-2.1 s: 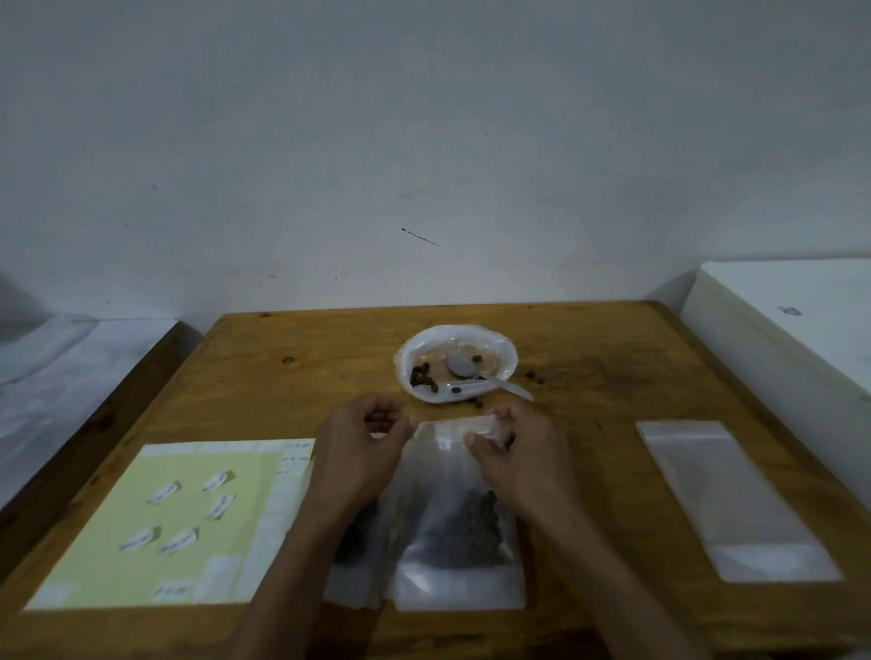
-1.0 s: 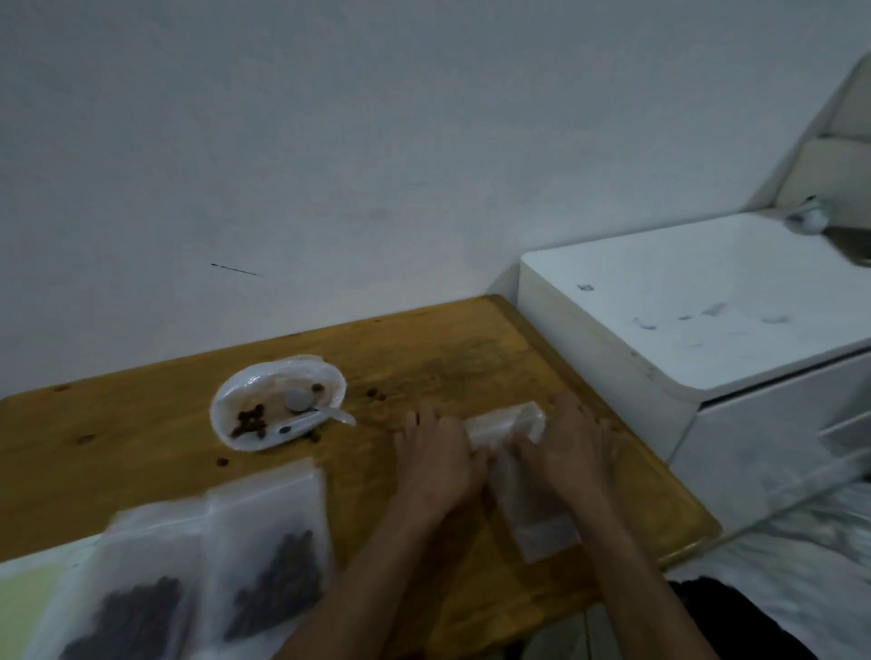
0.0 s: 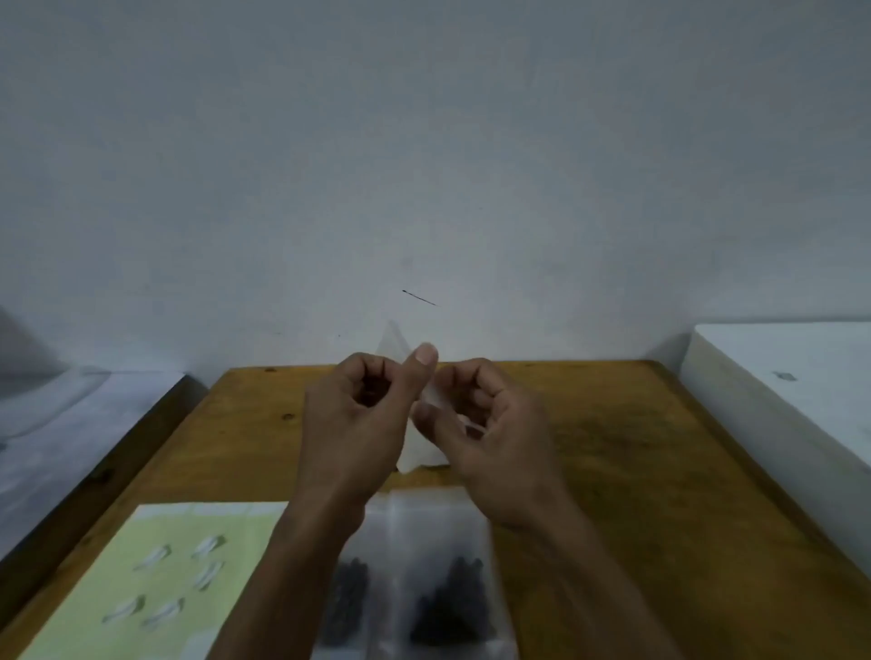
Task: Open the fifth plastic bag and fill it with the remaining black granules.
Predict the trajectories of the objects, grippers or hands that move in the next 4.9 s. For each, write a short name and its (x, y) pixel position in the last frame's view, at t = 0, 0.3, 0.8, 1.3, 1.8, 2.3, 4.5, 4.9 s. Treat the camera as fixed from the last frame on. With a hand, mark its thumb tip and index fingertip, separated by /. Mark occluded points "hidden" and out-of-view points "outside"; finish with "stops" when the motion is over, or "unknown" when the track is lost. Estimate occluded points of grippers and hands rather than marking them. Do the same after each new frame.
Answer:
translucent zip pouch: (412, 401) (358, 409) (393, 414) (393, 426) (400, 454) (391, 458) (399, 446) (411, 455)
left hand: (427, 348)/(419, 381) (373, 359)/(376, 387) (384, 403)/(374, 435) (453, 464)/(397, 390) (435, 510)/(414, 396) (416, 505)/(398, 411) (426, 485)/(393, 409) (440, 495)/(405, 417)
right hand: (412, 403)/(420, 384) (381, 398)/(380, 385) (433, 383)/(436, 394) (428, 426)/(407, 392) (411, 462)/(402, 409) (495, 455)/(525, 435) unknown

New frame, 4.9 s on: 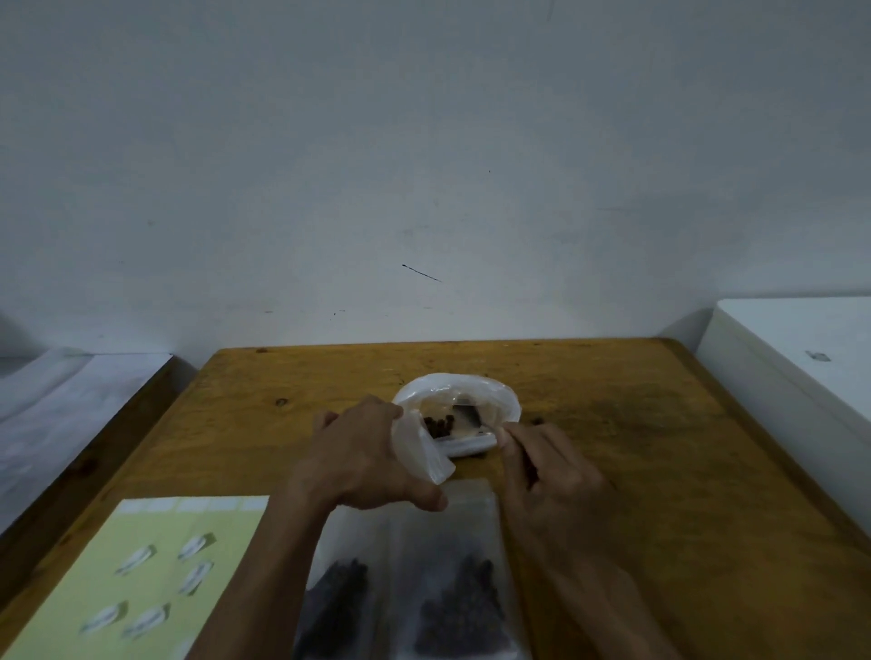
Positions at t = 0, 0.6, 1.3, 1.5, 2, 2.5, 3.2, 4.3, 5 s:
translucent zip pouch: (415, 452) (417, 448) (420, 450) (424, 454) (427, 471) (429, 476) (433, 479) (437, 475) (425, 457)
metal spoon: (485, 426) (461, 421) (482, 423) (502, 432) (495, 425) (510, 427) (510, 420) (501, 456) (530, 440)
left hand: (447, 494)/(407, 405) (447, 487)/(405, 400) (452, 491)/(412, 412) (458, 501)/(415, 414) (459, 517)/(423, 432) (462, 524)/(428, 430) (467, 526)/(432, 435) (471, 517)/(432, 423) (467, 503)/(420, 402)
right hand: (507, 436)/(500, 429) (470, 440)/(464, 431) (502, 440)/(495, 431) (514, 434)/(508, 432) (510, 423)/(500, 420) (517, 422)/(512, 427) (522, 424)/(515, 419) (525, 448)/(505, 458) (576, 431)/(560, 430)

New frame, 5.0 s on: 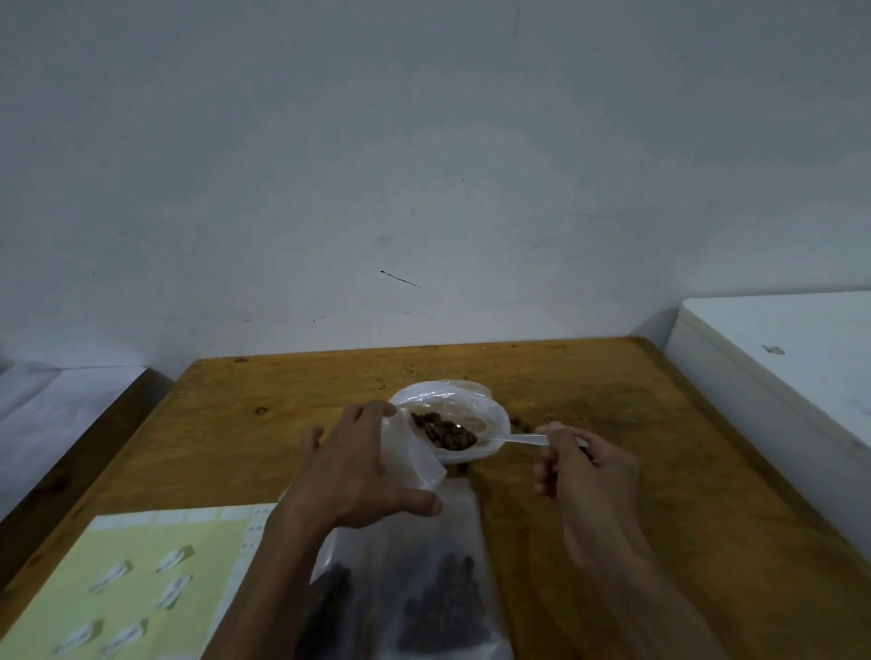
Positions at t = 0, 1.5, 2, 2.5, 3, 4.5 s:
translucent zip pouch: (406, 459) (400, 475) (405, 481) (407, 480) (407, 459) (407, 440)
metal spoon: (506, 438) (490, 424) (477, 428) (476, 439) (484, 441) (492, 412)
crumpled plastic bag with rolled rim: (449, 420) (449, 420) (447, 424) (444, 432) (450, 423) (449, 399)
left hand: (446, 501)/(399, 405) (430, 517)/(405, 420) (439, 523)/(409, 435) (443, 517)/(403, 435) (449, 493)/(411, 402) (445, 473)/(402, 405)
right hand: (550, 427)/(534, 427) (511, 414)/(502, 411) (490, 437)/(485, 432) (492, 446)/(487, 439) (519, 434)/(498, 442) (526, 409)/(514, 413)

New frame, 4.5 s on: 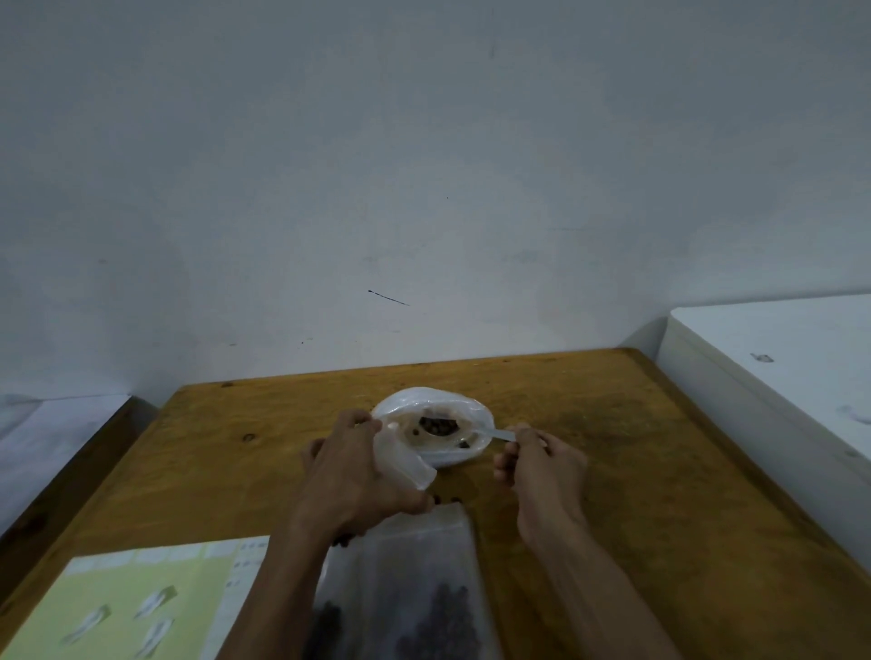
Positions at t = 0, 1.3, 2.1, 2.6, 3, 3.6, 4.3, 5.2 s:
translucent zip pouch: (397, 465) (398, 481) (417, 483) (413, 488) (408, 486) (409, 484) (404, 487) (398, 490)
metal spoon: (483, 433) (486, 442) (498, 439) (493, 455) (478, 454) (457, 461) (452, 456) (473, 446)
left hand: (436, 500)/(392, 428) (435, 527)/(396, 428) (450, 529)/(415, 433) (452, 533)/(410, 439) (448, 532)/(404, 440) (447, 525)/(405, 430) (444, 528)/(400, 432) (439, 533)/(394, 436)
right hand: (517, 428)/(506, 433) (488, 446)/(485, 447) (514, 440)/(504, 451) (528, 447)/(513, 453) (512, 456)/(497, 478) (485, 463)/(473, 488) (483, 461)/(469, 480) (496, 441)/(480, 469)

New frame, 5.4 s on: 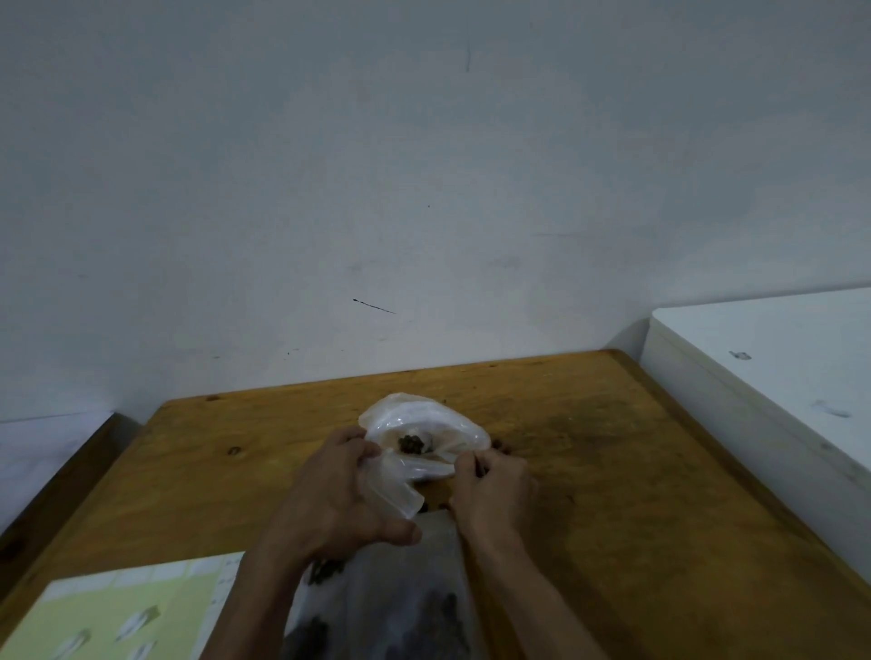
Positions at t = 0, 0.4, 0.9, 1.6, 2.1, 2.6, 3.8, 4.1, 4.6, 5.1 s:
translucent zip pouch: (385, 491) (378, 497) (367, 492) (362, 498) (364, 503) (366, 514) (352, 479) (346, 489) (342, 494) (346, 484)
metal spoon: (444, 456) (428, 467) (434, 465) (438, 466) (442, 469) (463, 456) (471, 441) (446, 435) (428, 453) (399, 455)
crumpled plastic bag with rolled rim: (423, 435) (415, 441) (415, 440) (414, 441) (414, 446) (414, 447) (399, 420) (395, 428) (400, 453) (427, 406)
left hand: (427, 533)/(382, 437) (415, 542)/(379, 446) (408, 538)/(375, 433) (399, 549)/(373, 448) (402, 545)/(370, 448) (403, 562)/(371, 459) (403, 504)/(341, 420) (399, 512)/(339, 424) (393, 523)/(333, 427) (398, 503)/(335, 411)
right hand: (471, 455)/(457, 485) (456, 471)/(447, 495) (457, 472)/(446, 497) (460, 468)/(451, 490) (464, 474)/(453, 494) (482, 459)/(474, 483) (509, 440)/(508, 457) (490, 427)/(488, 443) (475, 442)/(473, 461) (427, 448)/(419, 438)

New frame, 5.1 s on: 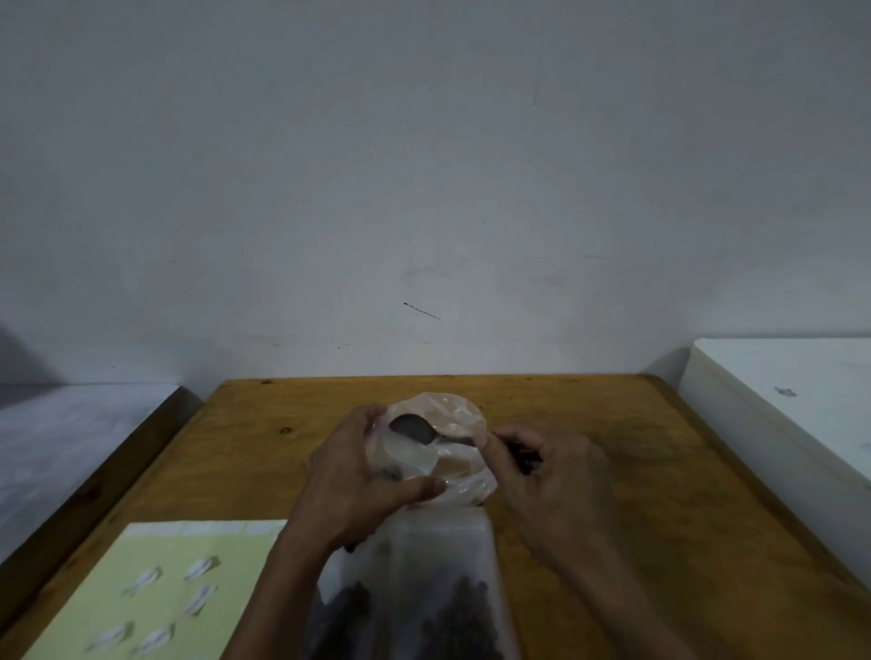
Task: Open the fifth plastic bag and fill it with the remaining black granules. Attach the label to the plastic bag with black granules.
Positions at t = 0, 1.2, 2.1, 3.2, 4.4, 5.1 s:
translucent zip pouch: (397, 465) (425, 403) (425, 445) (366, 503) (45, 599) (213, 543)
metal spoon: (456, 440) (565, 437) stops
small white label: (200, 567) (200, 567) (200, 567) (200, 567) (194, 569) (208, 498)
left hand: (447, 486)/(390, 400) (472, 392)/(401, 336) (437, 403)/(396, 373) (358, 439)/(364, 443) outside (165, 470)/(200, 469)
right hand: (478, 438)/(471, 429) (573, 462)/(578, 462) (450, 424)/(439, 432) (373, 448)/(381, 417) (184, 563)/(218, 578) (206, 492)/(230, 499)

